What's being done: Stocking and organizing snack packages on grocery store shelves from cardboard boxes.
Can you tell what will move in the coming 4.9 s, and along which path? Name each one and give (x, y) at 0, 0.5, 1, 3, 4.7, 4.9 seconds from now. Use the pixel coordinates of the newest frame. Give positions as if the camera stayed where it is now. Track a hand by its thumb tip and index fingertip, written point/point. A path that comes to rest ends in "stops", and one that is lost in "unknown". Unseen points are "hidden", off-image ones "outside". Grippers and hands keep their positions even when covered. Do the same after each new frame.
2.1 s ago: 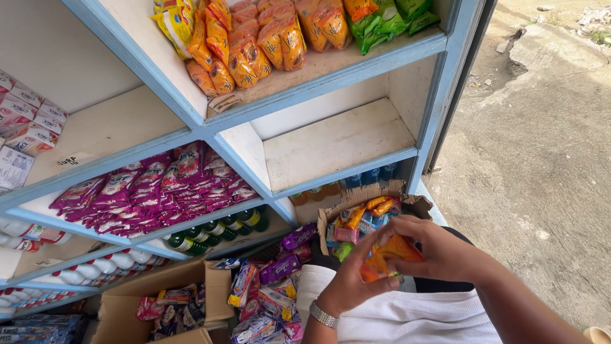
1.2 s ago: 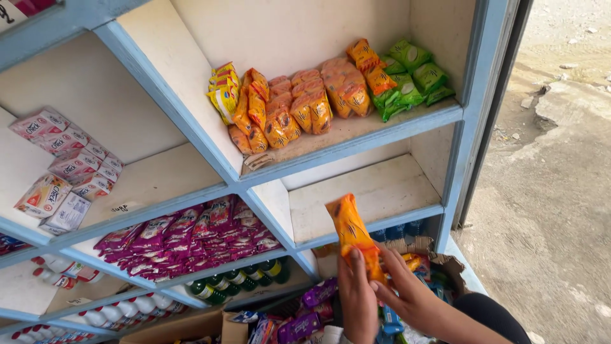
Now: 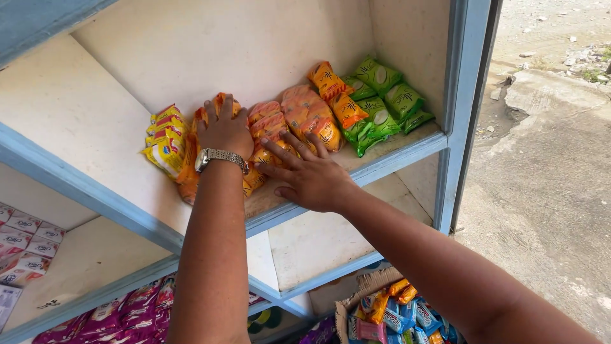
left hand: (239, 127)/(240, 105) (244, 126)/(237, 105) (243, 111)/(230, 87) outside outside outside
right hand: (275, 192)/(257, 166) (277, 192)/(258, 165) (274, 195)/(265, 160) (298, 196)/(297, 180) outside/(429, 341) (436, 333)/(426, 312)

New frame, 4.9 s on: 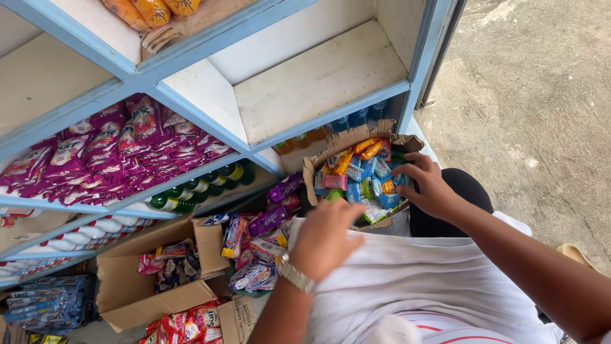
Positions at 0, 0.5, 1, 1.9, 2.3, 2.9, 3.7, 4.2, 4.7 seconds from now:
orange Silka packet strip: (368, 148) (368, 148) (354, 132) (321, 136) (345, 141) (373, 170) (412, 207) (395, 207) (397, 214)
left hand: (365, 241)/(368, 213) (342, 168)/(345, 167) (341, 166)/(342, 163) (358, 175)/(339, 156) (366, 170)/(357, 163) (346, 178)/(355, 170) (384, 201)/(374, 185) (383, 205)/(361, 189) (360, 189)/(346, 176)
right hand: (397, 192)/(392, 175) (377, 171)/(372, 158) (381, 172)/(369, 167) (358, 169)/(343, 159) (379, 165)/(371, 132) (376, 205)/(370, 194) (394, 191)/(391, 172) (386, 200)/(390, 181) (381, 196)/(373, 158)

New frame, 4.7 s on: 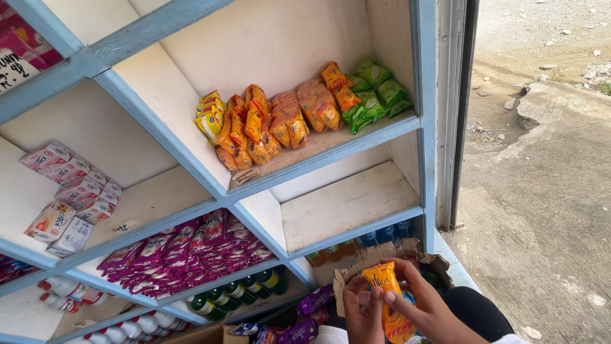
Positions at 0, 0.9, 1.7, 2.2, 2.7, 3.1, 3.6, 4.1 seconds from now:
orange Silka packet strip: (390, 300) (342, 282) (293, 211) (252, 79) (278, 97) (275, 100) (272, 115) (272, 115)
left hand: (375, 289)/(365, 279) (317, 280)/(337, 259) (290, 199)/(295, 192) (262, 79)/(240, 77) (285, 98)/(263, 98) (288, 105)/(285, 92) (335, 78)/(318, 97) (328, 81)/(324, 86)
right hand: (387, 292)/(381, 262) (372, 323)/(362, 288) (330, 253)/(324, 218) (279, 155)/(276, 124) (284, 162)/(281, 135) (287, 161)/(284, 136) (291, 167)/(297, 135) (290, 163)/(295, 137)

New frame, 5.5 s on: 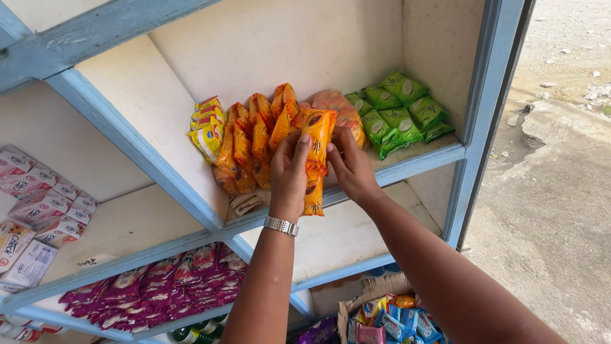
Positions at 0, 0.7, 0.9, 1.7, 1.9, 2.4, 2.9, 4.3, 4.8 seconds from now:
orange Silka twin packet: (314, 161) (317, 150) (321, 135) (306, 101) (310, 103) (289, 103) (289, 102) (292, 118) hidden
left hand: (306, 139)/(311, 133) (317, 155)/(311, 139) (317, 136)/(296, 116) (308, 106)/(301, 84) (313, 101)/(314, 87) (323, 105)/(312, 89) (320, 95)/(305, 77) (257, 166)/(238, 139) (263, 164)/(225, 149)
right hand: (328, 145)/(327, 132) (320, 138)/(321, 127) (337, 127)/(336, 116) (301, 160)/(305, 127) (300, 178)/(293, 153) (300, 188)/(305, 148) (307, 177)/(311, 143) (291, 171)/(287, 132) unknown

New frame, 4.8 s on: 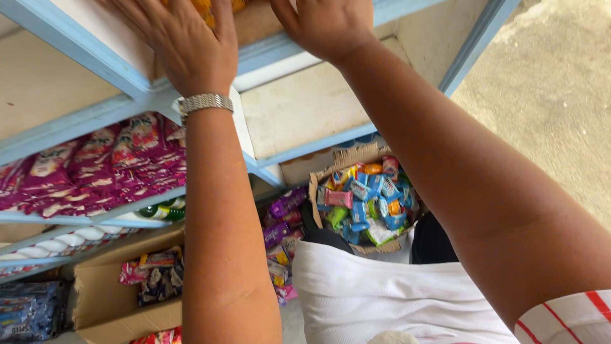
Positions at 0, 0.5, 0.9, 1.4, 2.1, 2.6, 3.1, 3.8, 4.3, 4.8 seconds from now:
single orange Silka packet: (394, 206) (394, 206) (394, 206) (394, 206) (398, 193) (400, 184) (395, 184) (390, 184) (360, 190) (373, 156)
single orange Silka packet: (372, 168) (372, 168) (372, 168) (372, 168) (372, 168) (372, 168) (391, 163) (394, 162) (392, 162) (384, 162)
left hand: outside (199, 7)/outside (170, 12)/outside (192, 39)/(152, 24) (409, 221)/(414, 221) (395, 195)/(392, 192) (374, 164)/(374, 162) (392, 204)/(376, 186) (364, 206)/(347, 199) (374, 172)/(357, 166)

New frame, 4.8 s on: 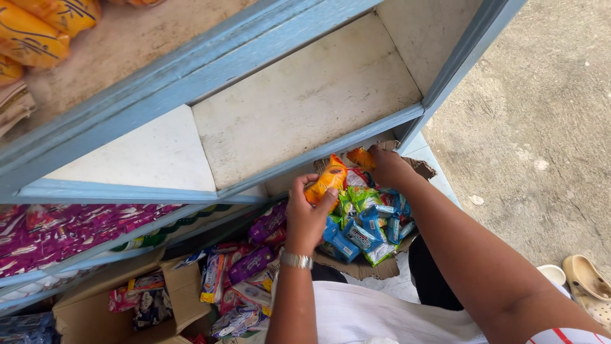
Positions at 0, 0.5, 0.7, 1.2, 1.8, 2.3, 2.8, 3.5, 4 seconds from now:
single orange Silka packet: (327, 181) (325, 191) (328, 187) (336, 202) (329, 298) outside outside (265, 322) (296, 272)
single orange Silka packet: (361, 159) (347, 171) (351, 176) (367, 183) (365, 249) (396, 339) (377, 303) (365, 309) (408, 151)
left hand: (336, 190)/(319, 179) (340, 191)/(333, 176) (332, 188)/(331, 175) (363, 206)/(345, 185) (366, 296)/(332, 275) outside/(340, 336) (331, 341)/(313, 329) (309, 299)/(289, 283) (295, 243)/(278, 215)
right hand: (373, 172)/(370, 151) (355, 185)/(343, 170) (357, 189)/(345, 172) (367, 189)/(359, 174) (381, 257)/(368, 237) outside/(434, 311) (434, 307)/(426, 300) outside/(366, 300) (490, 211)/(481, 104)

